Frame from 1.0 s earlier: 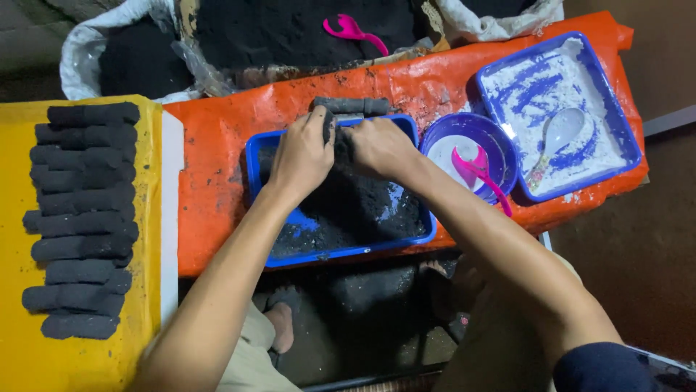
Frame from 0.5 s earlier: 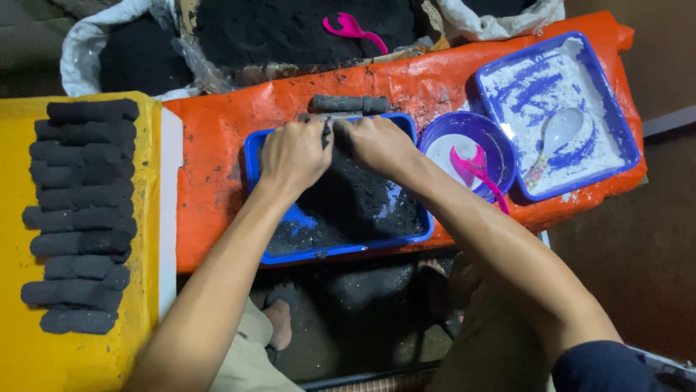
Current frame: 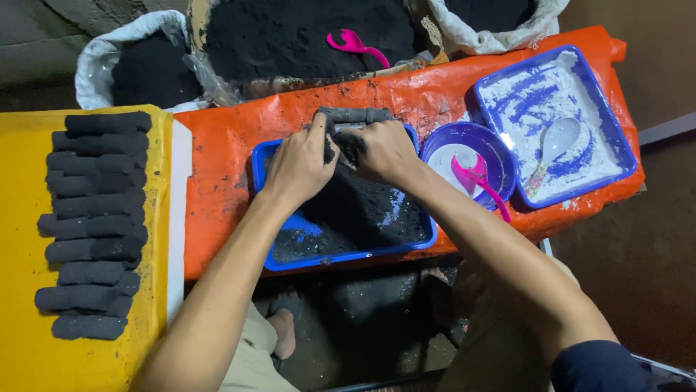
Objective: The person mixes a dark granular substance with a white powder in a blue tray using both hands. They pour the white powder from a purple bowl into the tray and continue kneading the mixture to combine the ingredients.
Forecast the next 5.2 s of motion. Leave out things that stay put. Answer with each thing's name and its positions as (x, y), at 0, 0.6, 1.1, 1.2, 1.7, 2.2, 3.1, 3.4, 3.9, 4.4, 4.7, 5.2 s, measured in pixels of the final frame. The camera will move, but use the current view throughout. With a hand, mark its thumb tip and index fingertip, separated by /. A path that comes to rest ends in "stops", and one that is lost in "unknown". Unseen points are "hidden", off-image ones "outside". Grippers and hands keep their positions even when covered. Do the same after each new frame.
left hand: (329, 142)/(326, 119) (329, 162)/(325, 162) (330, 156)/(325, 153) (324, 157)/(327, 146) (327, 152)/(320, 167) (320, 164)/(324, 159) (319, 215)/(316, 182) (320, 203)/(316, 200) (315, 192)/(314, 195) (338, 194)/(311, 164) (353, 195)/(340, 168) (344, 198)/(337, 175)
right hand: (343, 152)/(355, 151) (358, 156)/(356, 148) (348, 157)/(348, 148) (358, 157)/(344, 138) (359, 150)/(356, 139) (357, 152)/(348, 136) (362, 190)/(367, 182) (361, 182)/(368, 182) (379, 176)/(384, 177) (362, 215)/(370, 156) (346, 217)/(346, 153) (345, 203)/(343, 174)

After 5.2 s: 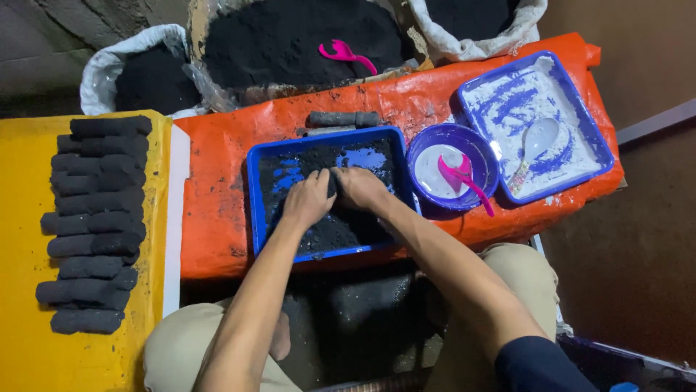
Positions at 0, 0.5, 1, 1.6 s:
left hand: (334, 195)/(326, 174) (318, 175)/(315, 161) (318, 171)/(316, 159) (323, 153)/(315, 164)
right hand: (335, 201)/(333, 173) (350, 176)/(341, 143) (338, 168)/(334, 147) (342, 165)/(347, 155)

